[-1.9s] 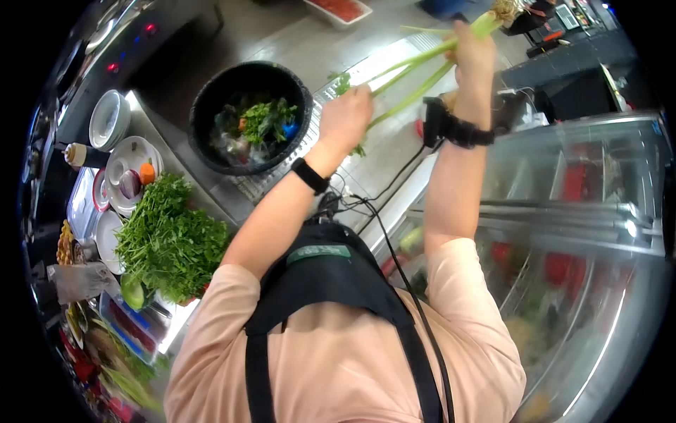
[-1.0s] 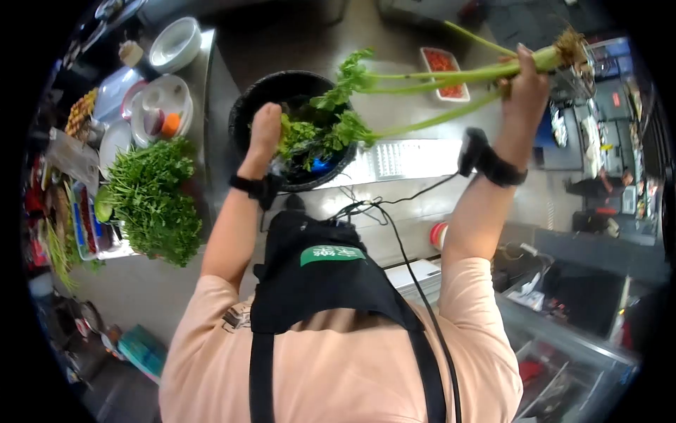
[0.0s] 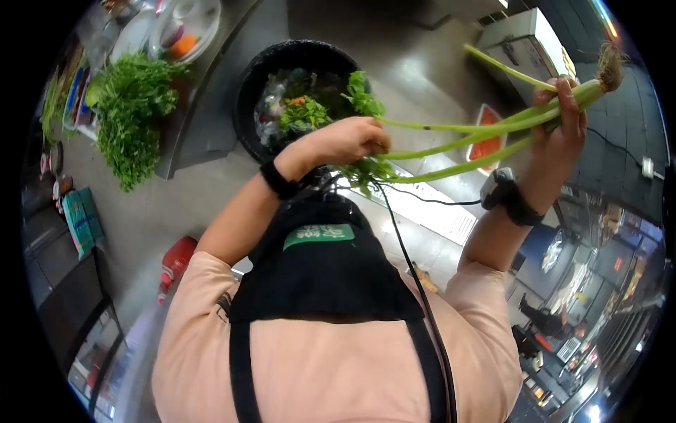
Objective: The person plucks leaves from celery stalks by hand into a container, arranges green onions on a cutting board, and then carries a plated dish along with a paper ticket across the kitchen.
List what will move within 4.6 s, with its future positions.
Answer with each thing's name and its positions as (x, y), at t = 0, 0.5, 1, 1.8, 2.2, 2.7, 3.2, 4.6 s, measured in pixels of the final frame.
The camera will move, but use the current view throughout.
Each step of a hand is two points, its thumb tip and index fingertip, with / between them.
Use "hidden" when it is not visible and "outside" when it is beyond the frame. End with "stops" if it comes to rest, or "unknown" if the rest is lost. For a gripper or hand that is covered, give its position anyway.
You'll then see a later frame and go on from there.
celery plant with thin stalks and root: (486, 131) (481, 143) (458, 137) (444, 180) (452, 154) (490, 123) (458, 130) (462, 91)
left hand: (375, 149)/(389, 148) (323, 117)/(326, 115) (335, 141)/(352, 130) (298, 171)/(307, 173) (315, 133)/(319, 135) (284, 80)/(285, 74) (305, 101)/(312, 92) (294, 72)/(299, 67)
right hand: (570, 83)/(559, 77) (588, 111)/(575, 99) (575, 81)/(562, 76) (600, 101)/(585, 95) (609, 106)/(594, 96) (619, 112)/(608, 106) (608, 104)/(597, 103) (589, 110)/(577, 112)

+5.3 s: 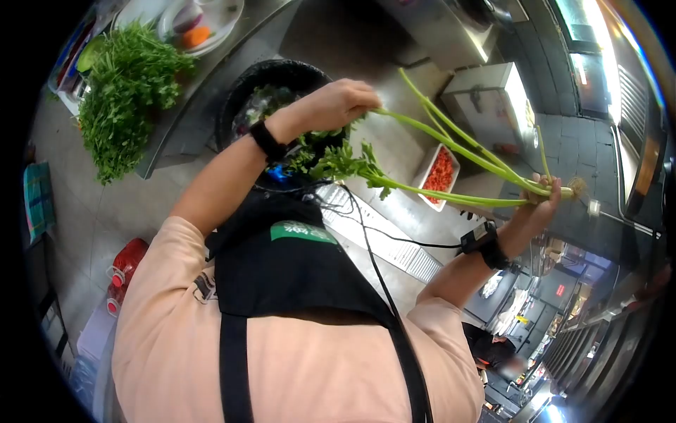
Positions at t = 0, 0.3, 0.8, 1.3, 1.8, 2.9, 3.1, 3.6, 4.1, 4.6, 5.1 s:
celery plant with thin stalks and root: (475, 161) (476, 153) (473, 151) (485, 156) (457, 176) (472, 163) (471, 162) (478, 152) (477, 146) (482, 133) (492, 134)
left hand: (368, 110)/(380, 107) (335, 87)/(338, 89) (376, 112)/(385, 94) (329, 96)/(335, 91) (367, 178)/(364, 178) (391, 163)/(395, 170) (382, 175)/(381, 186) (373, 147)/(363, 151) (369, 135)/(378, 134) (338, 121)/(337, 123) (355, 131)/(377, 121)
right hand: (557, 181)/(549, 183) (562, 187)/(552, 186) (559, 191)/(549, 186) (563, 195)/(554, 194) (564, 162)/(555, 159) (579, 168)/(569, 164) (578, 163)/(568, 159) (584, 172)/(573, 169) (575, 157)/(566, 155) (582, 165)/(570, 162) (582, 167)/(571, 167)

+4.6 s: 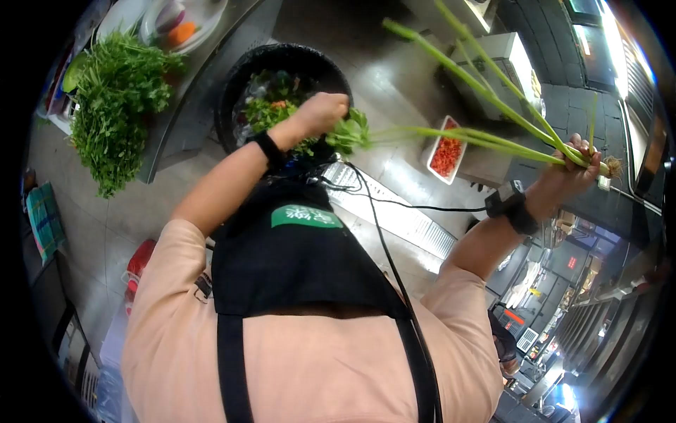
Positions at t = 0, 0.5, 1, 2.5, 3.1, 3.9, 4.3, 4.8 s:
celery plant with thin stalks and root: (496, 119) (507, 118) (510, 122) (487, 101) (412, 138) (60, 251) hidden hidden
left hand: (341, 109)/(339, 111) (360, 120)/(382, 108) (361, 147)/(368, 146) (329, 91)/(325, 91) (236, 238)/(234, 229) unknown
right hand: (600, 156)/(588, 152) (600, 157)/(588, 156) (599, 167)/(590, 164) (580, 136)/(567, 128) (501, 190)/(495, 169) unknown

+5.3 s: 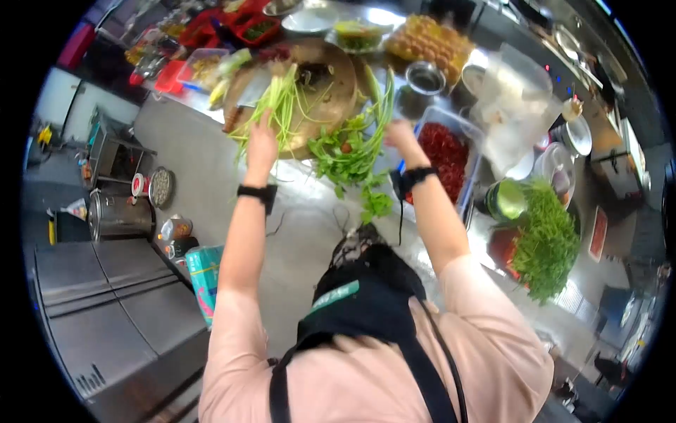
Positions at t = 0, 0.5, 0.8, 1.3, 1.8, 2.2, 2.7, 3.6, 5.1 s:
celery plant with thin stalks and root: (269, 111) (281, 94) (281, 95) (281, 95) (281, 95) hidden hidden hidden hidden
leafy celery bunch with thick stalks: (364, 143) (369, 126) (364, 122) (380, 123) (409, 228) (454, 320) (512, 381) (578, 361) (643, 261)
left hand: (268, 132)/(267, 111) (270, 81)/(269, 65) (270, 82)/(273, 66) (267, 87)/(273, 73) (306, 132)/(319, 113) (473, 343)/(483, 340) (549, 364)/(548, 371) (601, 361)/(600, 360) (647, 270)/(648, 267)
right hand: (384, 125)/(388, 124) (360, 77)/(377, 80) (352, 73)/(366, 70) (349, 61)/(357, 61) (365, 145)/(376, 138) (482, 351)/(485, 347) (555, 410)/(554, 409) (620, 370)/(620, 368) unknown

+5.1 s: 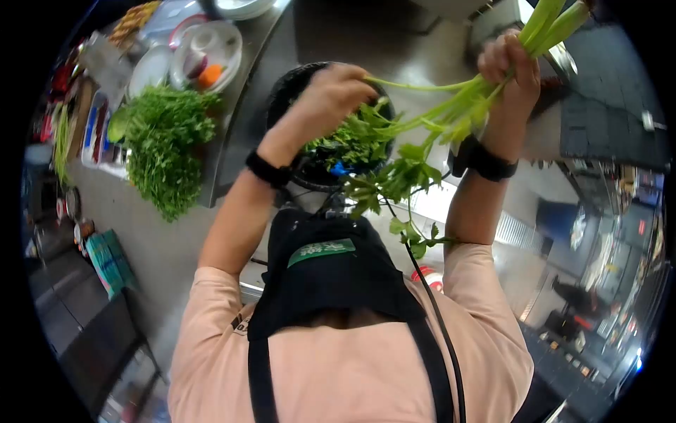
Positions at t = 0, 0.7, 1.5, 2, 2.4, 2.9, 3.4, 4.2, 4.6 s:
leafy celery bunch with thick stalks: (459, 106) (458, 117) (460, 137) (450, 139) (432, 107) (399, 87) (401, 91) (407, 112) (388, 107)
left hand: (361, 98)/(373, 87) (355, 117)/(361, 121) (386, 150)/(385, 143) (353, 141)/(359, 130) (300, 90)/(311, 94) (294, 99)/(328, 92) (302, 87)/(305, 87) (310, 132)/(319, 128) (298, 90)/(306, 93)
right hand: (515, 42)/(508, 43) (511, 51)/(504, 51) (532, 73)/(527, 68) (523, 75)/(520, 81) (505, 47)/(505, 47) (499, 3)/(492, 15) (535, 29)/(526, 40) unknown

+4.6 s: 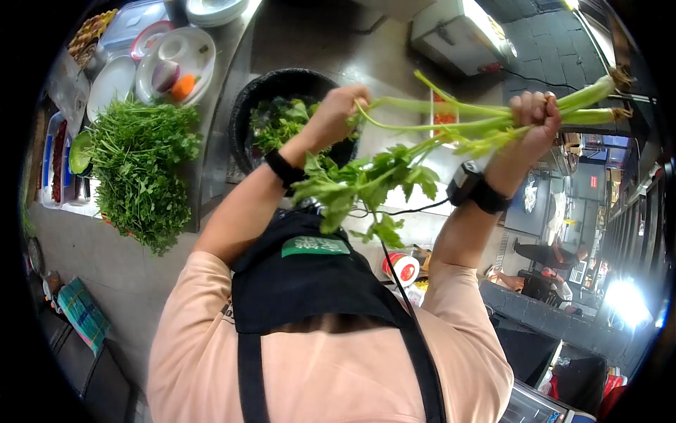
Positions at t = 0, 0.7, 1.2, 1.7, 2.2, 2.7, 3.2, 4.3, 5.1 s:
leafy celery bunch with thick stalks: (475, 129) (476, 128) (475, 124) (480, 136) (475, 130) (483, 130) (479, 122) (465, 122) (465, 119)
left hand: (364, 101)/(365, 104) (383, 125)/(377, 114) (373, 110)/(378, 102) (313, 92)/(314, 80) (363, 132)/(361, 125) (342, 121)/(335, 118) (415, 140)/(408, 120) (405, 135)/(403, 134) (384, 100)/(390, 88)
right hand: (558, 103)/(550, 105) (565, 107)/(556, 115) (560, 108)/(554, 113) (578, 122)/(571, 130) (573, 118)/(565, 127) (572, 123)/(565, 129) (542, 97)/(538, 102) (519, 89)/(517, 92) (537, 103)/(532, 108)

